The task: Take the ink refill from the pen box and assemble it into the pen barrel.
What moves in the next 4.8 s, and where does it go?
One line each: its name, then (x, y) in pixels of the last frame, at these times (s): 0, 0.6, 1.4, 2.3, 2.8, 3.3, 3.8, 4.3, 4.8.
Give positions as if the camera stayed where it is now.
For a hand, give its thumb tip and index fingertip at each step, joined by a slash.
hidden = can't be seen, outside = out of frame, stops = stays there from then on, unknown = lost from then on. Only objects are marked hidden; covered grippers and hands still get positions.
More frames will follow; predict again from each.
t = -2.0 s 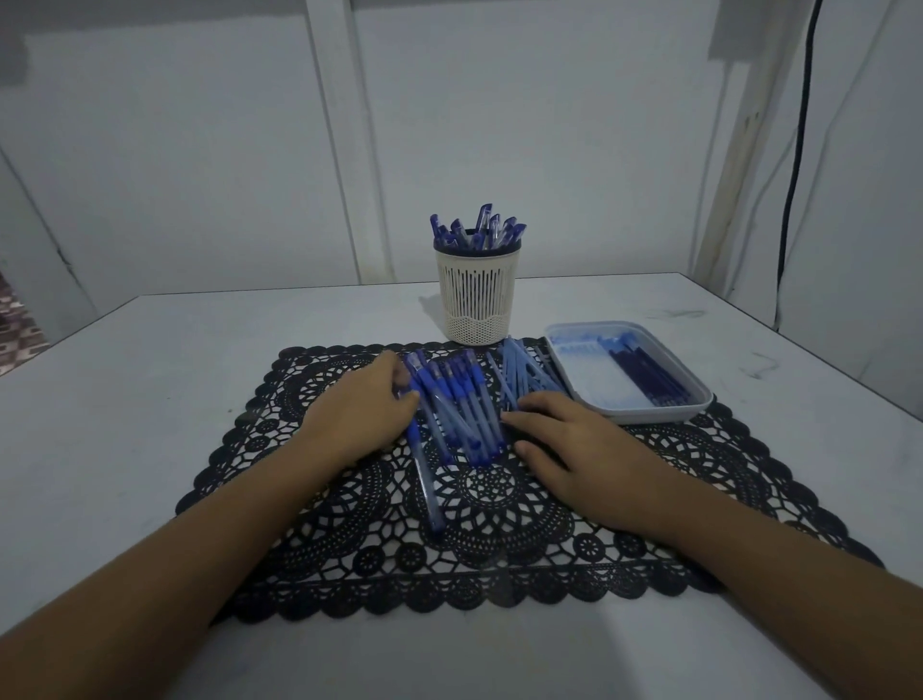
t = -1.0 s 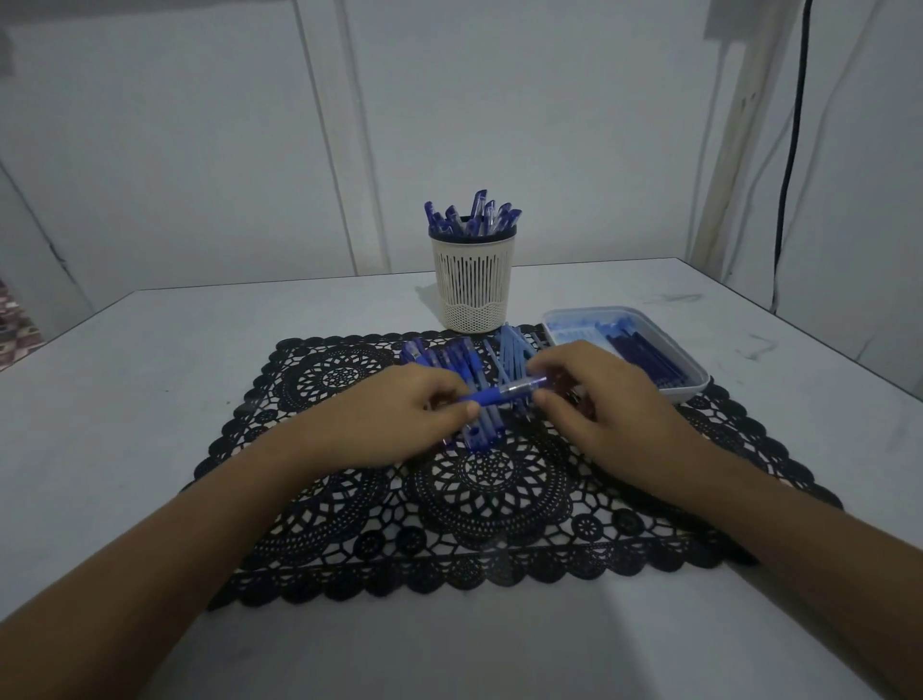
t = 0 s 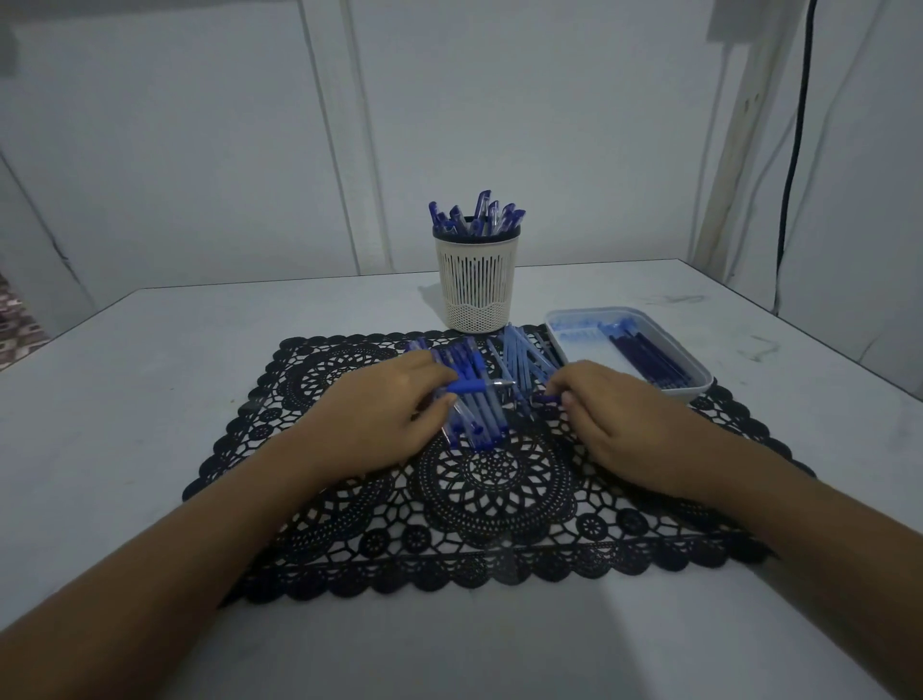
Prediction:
clear pen with blue grip: (459, 387) (493, 399) (505, 405) (500, 411) (472, 379) (477, 383) (483, 385) (485, 390) (455, 366)
translucent blue pen cap: (549, 395) (556, 435) stops
small silver pen tip: (503, 382) (543, 389) (542, 398) (536, 409) (541, 437) hidden hidden hidden hidden
pale empty ink refill: hidden hidden hidden hidden (504, 368) (510, 372) (517, 376) (525, 382) (566, 326)
left hand: (461, 391)/(465, 380) (499, 404)/(491, 392) (496, 408)/(500, 403) (500, 413)/(500, 405) (473, 381)/(475, 385) (477, 384)/(477, 389) (483, 388)/(483, 388) (484, 394)/(485, 388) (458, 370)/(454, 366)
right hand: (552, 391)/(537, 392) (567, 335)/(556, 389) (525, 407)/(527, 395) (526, 404)/(525, 408) (529, 446)/(510, 437) (522, 460)/(496, 450) (547, 357)/(553, 378) (550, 371)/(551, 380) (603, 330)/(603, 329)

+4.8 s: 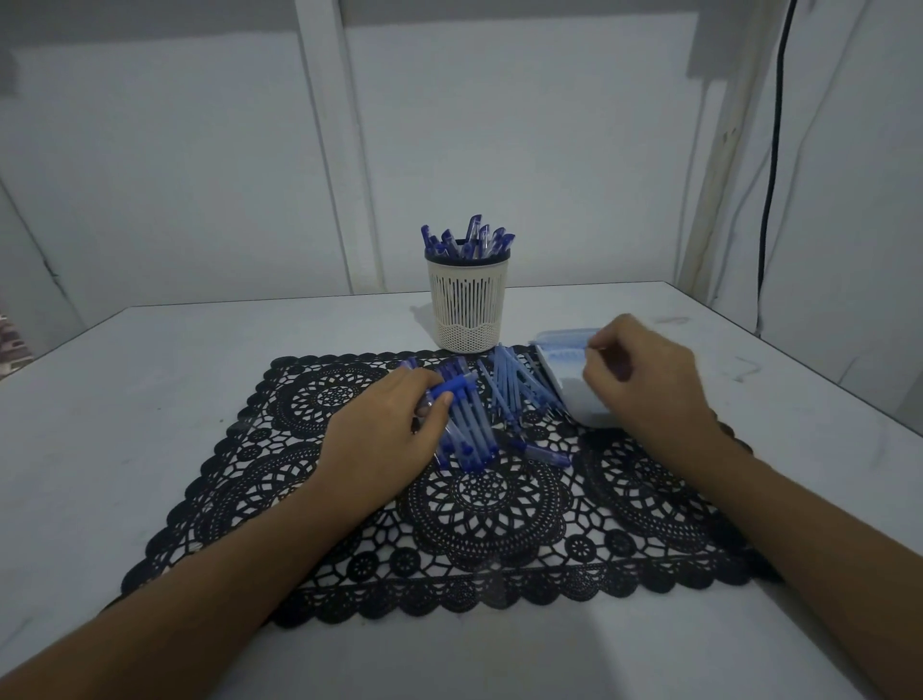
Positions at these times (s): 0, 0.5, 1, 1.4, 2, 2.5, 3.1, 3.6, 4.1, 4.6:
clear pen with blue grip: (446, 387) (446, 386) (448, 386) (448, 387) (461, 389) (462, 390) (463, 392) (485, 405) (481, 405) (478, 403)
pale empty ink refill: (554, 348) (525, 377) (531, 379) (531, 379) hidden hidden hidden hidden hidden hidden
dark blue ink refill: hidden hidden (603, 362) (585, 363) (542, 375) (548, 379) (539, 380) (526, 398) (510, 398) (506, 395)
left hand: (448, 390)/(444, 386) (449, 390)/(443, 387) (448, 394)/(444, 389) (450, 394)/(447, 390) (455, 393)/(466, 370) (456, 395)/(465, 370) (457, 396)/(468, 372) (474, 413)/(487, 391) stops
right hand: (590, 351)/(591, 351) (534, 392)/(531, 372) (601, 371)/(629, 380) (604, 374)/(617, 381) (580, 377)/(558, 374) (579, 380)/(560, 376) (583, 376)/(562, 376) (545, 387)/(528, 357) (540, 395)/(524, 382) (528, 424)/(517, 419)

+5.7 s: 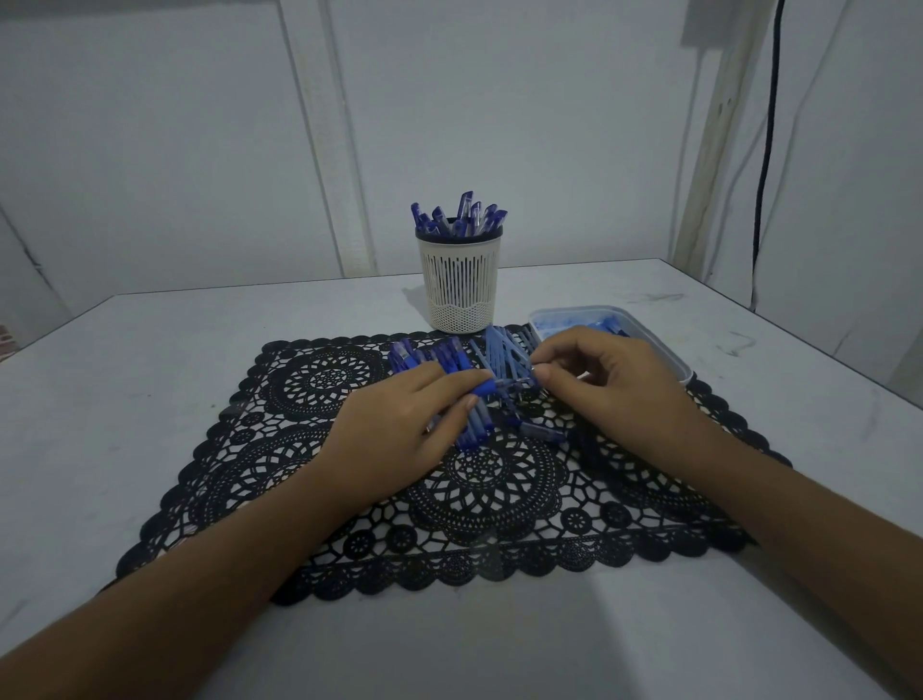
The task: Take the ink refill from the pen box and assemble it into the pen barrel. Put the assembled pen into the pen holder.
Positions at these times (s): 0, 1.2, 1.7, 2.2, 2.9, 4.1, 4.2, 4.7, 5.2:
clear pen with blue grip: (485, 387) (494, 400) (494, 400) (491, 406) (462, 385) (488, 393) (477, 384) (405, 176) (458, 177)
translucent blue pen cap: (542, 432) (542, 432) (542, 432) (542, 432) (542, 383) (530, 384) (514, 379) (409, 104) (461, 143)
small silver pen tip: (535, 371) (528, 396) (528, 396) (521, 404) (503, 379) hidden hidden hidden hidden
left hand: (476, 391)/(491, 366) (485, 402)/(496, 380) (486, 406)/(497, 383) (485, 409)/(485, 404) (462, 392)/(471, 377) (487, 396)/(500, 391) (476, 384)/(488, 377) (409, 160)/(413, 155) (452, 186)/(445, 111)
right hand: (535, 367)/(525, 363) (516, 396)/(516, 398) (516, 399)/(518, 401) (514, 400)/(516, 405) (532, 393)/(530, 387) (511, 396)/(502, 377) (504, 400)/(491, 352) (489, 427)/(479, 378) (489, 429)/(477, 382)

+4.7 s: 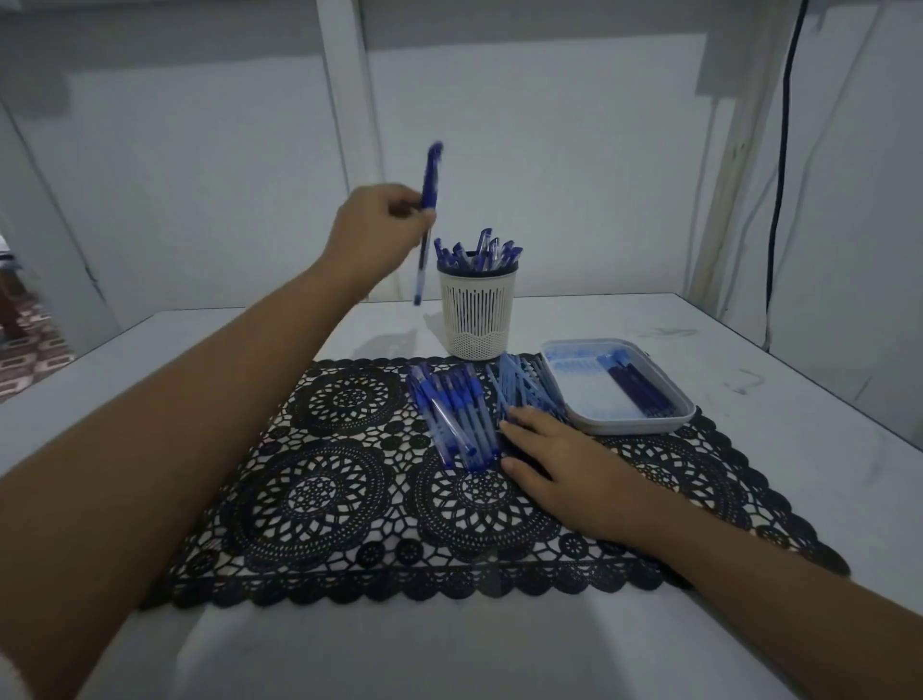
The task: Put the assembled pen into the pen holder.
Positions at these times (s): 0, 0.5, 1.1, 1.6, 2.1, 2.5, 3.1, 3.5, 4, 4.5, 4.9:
clear pen with blue grip: (428, 219) (478, 217) hidden hidden hidden hidden hidden hidden hidden hidden hidden
clear pen with blue grip: (433, 416) (433, 416) (433, 416) (432, 418) (409, 393) (496, 432) (495, 444) (466, 410) (478, 434) (484, 451) (480, 451)
translucent blue pen cap: (434, 163) (479, 190) hidden hidden hidden hidden hidden hidden hidden hidden hidden
translucent blue pen cap: (418, 377) (418, 377) (418, 377) (420, 379) (439, 339) (527, 435) (539, 431) (547, 429) (554, 468) stops
small silver pen tip: hidden hidden hidden hidden hidden hidden hidden (514, 407) (523, 427) (525, 440) (529, 446)
left hand: (433, 206)/(437, 201) (472, 226)/(468, 159) (452, 224)/(454, 229) (446, 386)/(412, 413) (440, 359)/(431, 376) (505, 441)/(503, 439) (495, 451)/(502, 452) (467, 412)/(465, 416) (467, 440)/(470, 434) (474, 442)/(481, 440) (472, 452)/(476, 440)
right hand: (496, 452)/(489, 405) (496, 454)/(487, 408) (496, 453)/(488, 409) (495, 454)/(486, 410) (509, 432)/(495, 392) (505, 441)/(501, 407) (508, 453)/(504, 453) (547, 427)/(527, 422) (531, 399)/(528, 432) (506, 450)/(512, 451) (507, 457)/(509, 437)

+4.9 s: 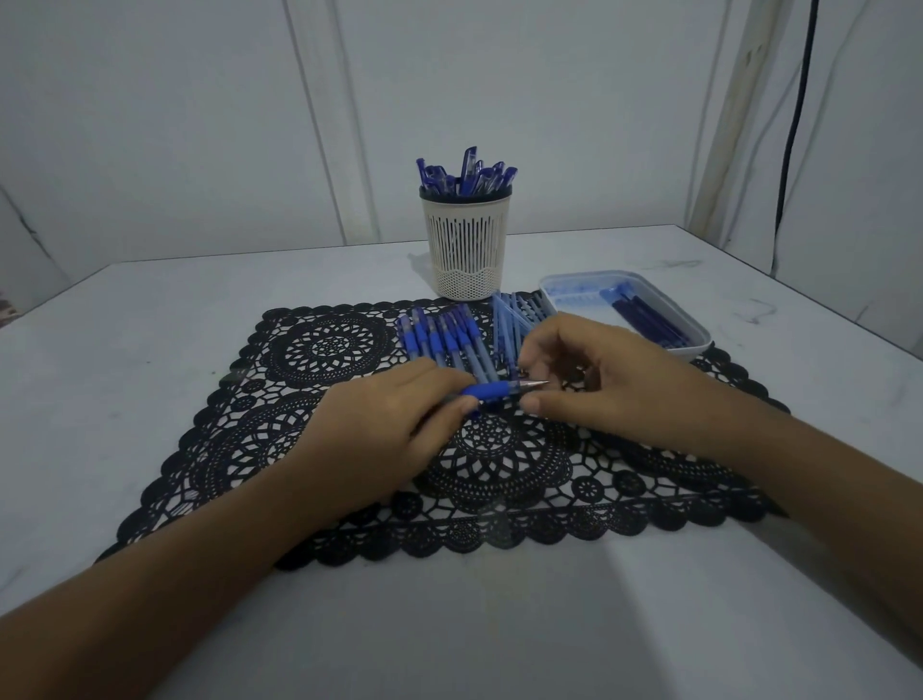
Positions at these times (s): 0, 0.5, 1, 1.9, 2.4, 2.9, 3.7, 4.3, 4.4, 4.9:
clear pen with blue grip: (483, 391) (486, 394) (477, 386) (460, 371) (466, 374) (445, 359) stops
small silver pen tip: (537, 384) (525, 386) (525, 374) (530, 413) hidden hidden hidden hidden hidden hidden
pale empty ink refill: hidden hidden hidden (505, 356) (513, 363) (536, 324) (531, 317) (538, 320) stops
left hand: (473, 393)/(475, 382) (474, 396)/(477, 384) (465, 390)/(473, 381) (448, 378)/(452, 369) (455, 383)/(460, 370) (437, 364)/(442, 356) stops
right hand: (513, 397)/(514, 375) (512, 376)/(518, 388) (520, 378)/(516, 373) (530, 416)/(512, 405) (521, 370)/(508, 347) (601, 290)/(601, 297) (548, 308)/(532, 303) (634, 320)/(649, 326) (626, 321)/(650, 327) (624, 322)/(645, 325)

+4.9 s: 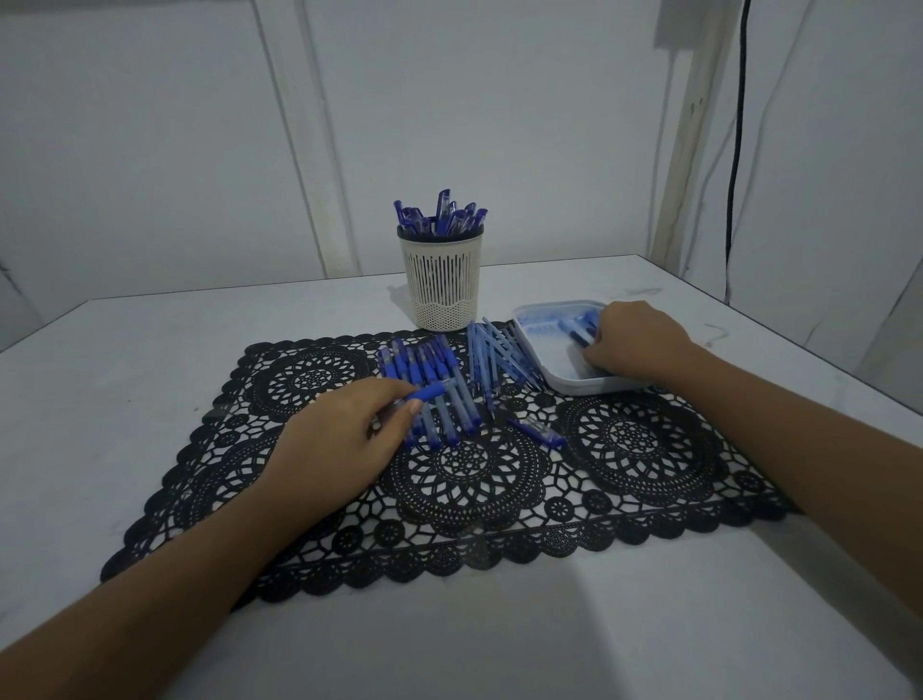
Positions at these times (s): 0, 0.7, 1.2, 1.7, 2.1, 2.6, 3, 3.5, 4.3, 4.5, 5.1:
clear pen with blue grip: (425, 393) (427, 392) (428, 392) (439, 408) (443, 408) (445, 408) (444, 407) (449, 415) (461, 421) stops
dark blue ink refill: (580, 339) (515, 371) (512, 371) (500, 389) (491, 395) (485, 396) (484, 397) hidden hidden hidden hidden
left hand: (417, 399)/(424, 394) (420, 399)/(423, 392) (423, 399)/(428, 389) (433, 413)/(437, 403) (436, 414)/(442, 405) (436, 413)/(442, 404) (435, 412)/(442, 404) (439, 418)/(447, 405) (451, 423)/(461, 411) stops
right hand: (591, 349)/(610, 352) (548, 367)/(532, 362) (550, 371)/(532, 362) (555, 373)/(531, 367) (516, 382)/(495, 352) (521, 391)/(490, 375) (508, 406)/(500, 400) (501, 408)/(489, 395) (493, 409)/(497, 422) (493, 422)/(493, 413) (488, 416)/(493, 420)

